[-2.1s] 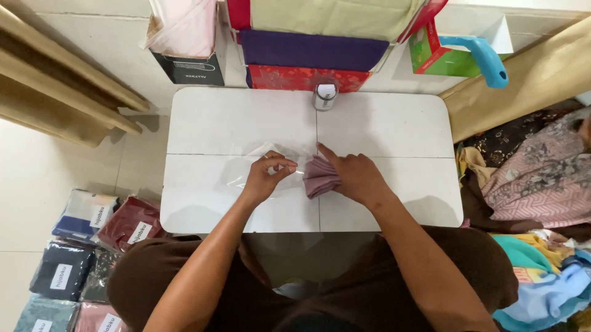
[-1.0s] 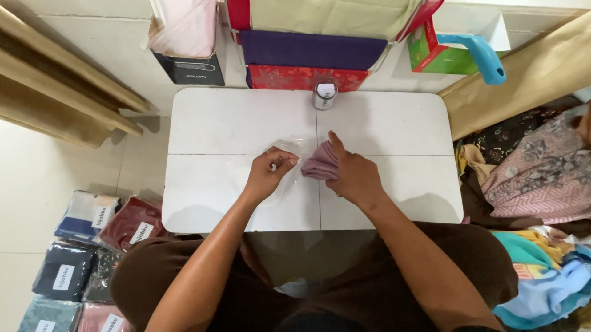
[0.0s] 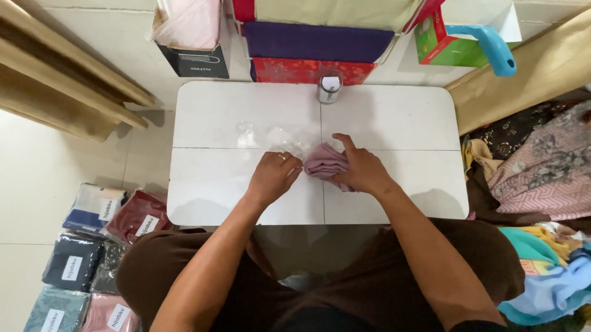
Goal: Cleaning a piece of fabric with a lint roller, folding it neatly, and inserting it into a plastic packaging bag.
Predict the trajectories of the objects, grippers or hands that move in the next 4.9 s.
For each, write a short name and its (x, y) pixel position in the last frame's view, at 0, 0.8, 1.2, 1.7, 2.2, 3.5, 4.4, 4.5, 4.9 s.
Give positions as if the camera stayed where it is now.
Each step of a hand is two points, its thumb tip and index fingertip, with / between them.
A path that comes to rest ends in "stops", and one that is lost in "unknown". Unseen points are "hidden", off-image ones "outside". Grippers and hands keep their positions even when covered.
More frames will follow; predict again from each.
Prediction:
folded mauve-pink fabric: (327, 165) (320, 170) (349, 156) (337, 170) (353, 158) (313, 181) (338, 165) (339, 161) (328, 166)
left hand: (299, 170)/(299, 164) (319, 180)/(315, 155) (289, 161)/(289, 143) (290, 167)/(287, 150) (298, 178)/(287, 158) (278, 168)/(284, 150) (290, 165)/(285, 154) (303, 172)/(292, 157) (298, 162)/(294, 163)
right hand: (337, 180)/(336, 138) (322, 197)/(319, 159) (356, 167)/(354, 153) (339, 176)/(343, 166) (361, 167)/(365, 158) (320, 193)/(316, 181) (348, 181)/(348, 170) (346, 174)/(346, 162) (337, 177)/(338, 165)

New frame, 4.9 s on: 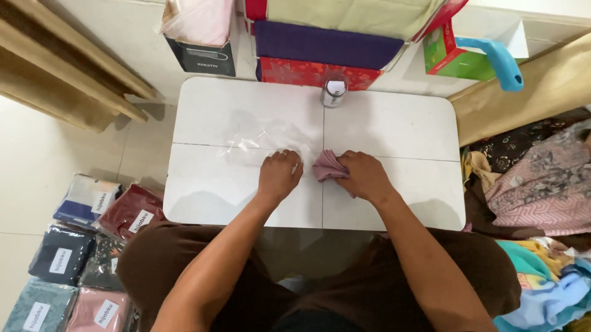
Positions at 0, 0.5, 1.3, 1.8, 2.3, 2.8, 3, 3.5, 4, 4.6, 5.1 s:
folded mauve-pink fabric: (331, 169) (331, 164) (330, 165) (334, 156) (319, 159) (311, 165) (310, 169) (311, 157) (301, 167) stops
clear plastic packaging bag: (268, 145) (275, 138) (273, 130) (286, 107) (260, 124) (269, 142) (276, 146) (264, 132) (259, 124) (269, 135) (281, 133)
left hand: (300, 163)/(296, 164) (307, 165)/(305, 164) (320, 174)/(317, 171) (296, 180)/(260, 153) (302, 164)/(290, 140) (286, 158)/(320, 165) (274, 159)/(309, 154) (262, 142)/(307, 139) (293, 148)/(276, 141) (255, 150)/(288, 142) (270, 139)/(306, 145)
right hand: (339, 180)/(340, 168) (344, 178)/(335, 150) (330, 180)/(330, 142) (334, 173)/(338, 139) (325, 174)/(352, 126) (307, 187)/(326, 148) (306, 184)/(318, 157) (302, 199)/(305, 167) (320, 190)/(306, 153) (293, 233)/(291, 153) (280, 224)/(290, 158)

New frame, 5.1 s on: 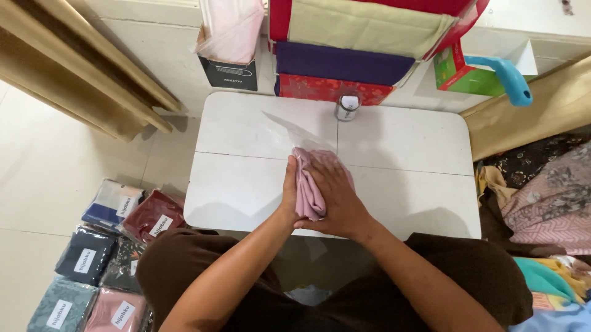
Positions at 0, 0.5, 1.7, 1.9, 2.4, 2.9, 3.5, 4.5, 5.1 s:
folded mauve-pink fabric: (315, 182) (318, 173) (338, 170) (338, 165) (341, 187) (315, 181) (325, 187) (317, 186) (314, 186)
clear plastic packaging bag: (295, 146) (299, 144) (316, 206) (313, 211) (327, 196) (277, 152) (277, 138) (312, 144) (311, 147)
left hand: (285, 151)/(319, 157) (276, 150)/(315, 153) (314, 176)/(316, 167) (314, 169)/(314, 163) (318, 193)/(321, 173) (255, 173)/(308, 159) (282, 164)/(314, 160) (304, 185)/(288, 171) (298, 183)/(290, 182)
right hand: (292, 232)/(303, 168) (324, 206)/(321, 156) (368, 184)/(361, 153) (358, 203)/(372, 130) (356, 202)/(352, 172) (324, 196)/(313, 190) (334, 179)/(334, 172) (332, 181)/(338, 174) (331, 181)/(336, 176)

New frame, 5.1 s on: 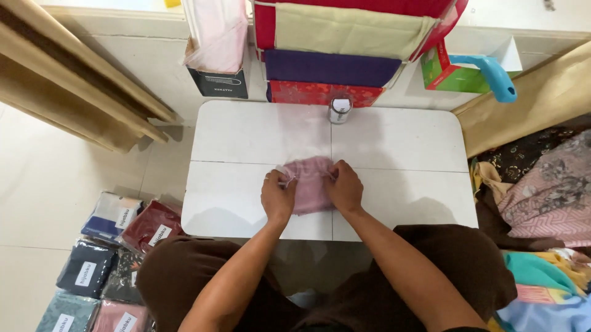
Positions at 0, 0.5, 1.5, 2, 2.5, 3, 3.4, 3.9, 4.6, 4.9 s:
folded mauve-pink fabric: (310, 184) (310, 181) (336, 172) (329, 183) (329, 186) (322, 187) (320, 187) (320, 179) (339, 140) (328, 152)
clear plastic packaging bag: (306, 145) (305, 140) (315, 184) (313, 191) (308, 193) (305, 193) (307, 192) (306, 189) (284, 125) (272, 140)
left hand: (294, 182)/(286, 182) (283, 171)/(274, 164) (316, 198)/(316, 181) (318, 204)/(319, 172) (315, 203)/(314, 174) (310, 205)/(306, 184) (313, 202)/(315, 175) (307, 191)/(303, 174) (303, 163)/(303, 155) (303, 159)/(299, 152)
right hand: (327, 179)/(332, 174) (316, 211)/(327, 162) (362, 198)/(346, 165) (342, 194)/(335, 176) (346, 191)/(341, 187) (328, 197)/(330, 188) (327, 192)/(323, 191) (334, 201)/(333, 187) (346, 160)/(355, 141) (321, 181)/(336, 154)

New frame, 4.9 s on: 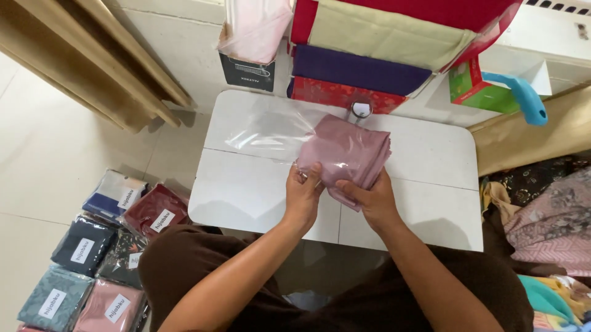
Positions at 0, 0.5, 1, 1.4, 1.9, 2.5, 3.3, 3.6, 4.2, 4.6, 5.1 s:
folded mauve-pink fabric: (345, 159) (338, 160) (343, 157) (339, 164) (346, 165) (343, 192) (336, 202) (340, 196) (337, 202) (343, 194) (335, 196)
clear plastic packaging bag: (291, 141) (301, 148) (297, 137) (294, 146) (312, 153) (328, 194) (329, 207) (334, 199) (333, 206) (338, 198) (332, 199)
left hand: (321, 163)/(315, 156) (331, 171)/(320, 157) (334, 174)/(322, 156) (330, 175)/(320, 164) (330, 170)/(335, 183) (323, 203)/(328, 179) (329, 213)/(326, 198) (330, 217)/(339, 179) (343, 209)/(328, 201) (338, 199)/(331, 192) (336, 195)/(330, 187)
right hand: (336, 186)/(353, 161) (339, 187)/(345, 165) (339, 184)/(350, 161) (335, 187)/(343, 162) (347, 180)/(351, 164) (342, 226)/(345, 197) (341, 211)/(330, 204) (348, 208)/(345, 197) (352, 191)/(358, 210) (349, 222)/(345, 194) (358, 211)/(348, 188)

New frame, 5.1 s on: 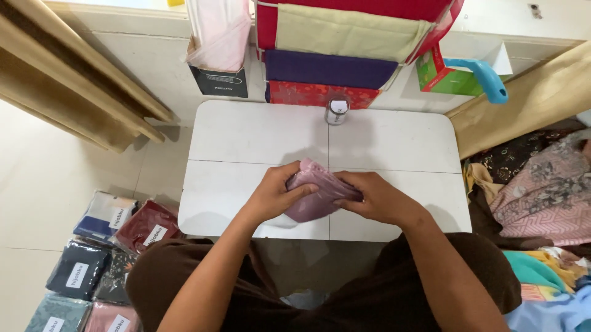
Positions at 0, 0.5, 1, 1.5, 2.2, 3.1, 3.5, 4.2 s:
folded mauve-pink fabric: (317, 192) (314, 182) (313, 183) (320, 182) (328, 173) (324, 177) (313, 185) (311, 158)
clear plastic packaging bag: (314, 196) (310, 189) (310, 190) (316, 190) (325, 178) (321, 180) (320, 182) (314, 126)
left hand: (317, 191)/(311, 184) (296, 177)/(297, 154) (292, 172)/(301, 170) (296, 173)/(304, 169) (304, 166)/(310, 165) (300, 168)/(306, 164) (300, 166)/(304, 164) (300, 167)/(298, 151)
right hand: (341, 204)/(329, 183) (352, 190)/(349, 173) (361, 187)/(355, 182) (367, 181)/(366, 175) (370, 169)/(371, 164) (373, 174)/(369, 170) (374, 197)/(388, 118) (326, 187)/(331, 156)

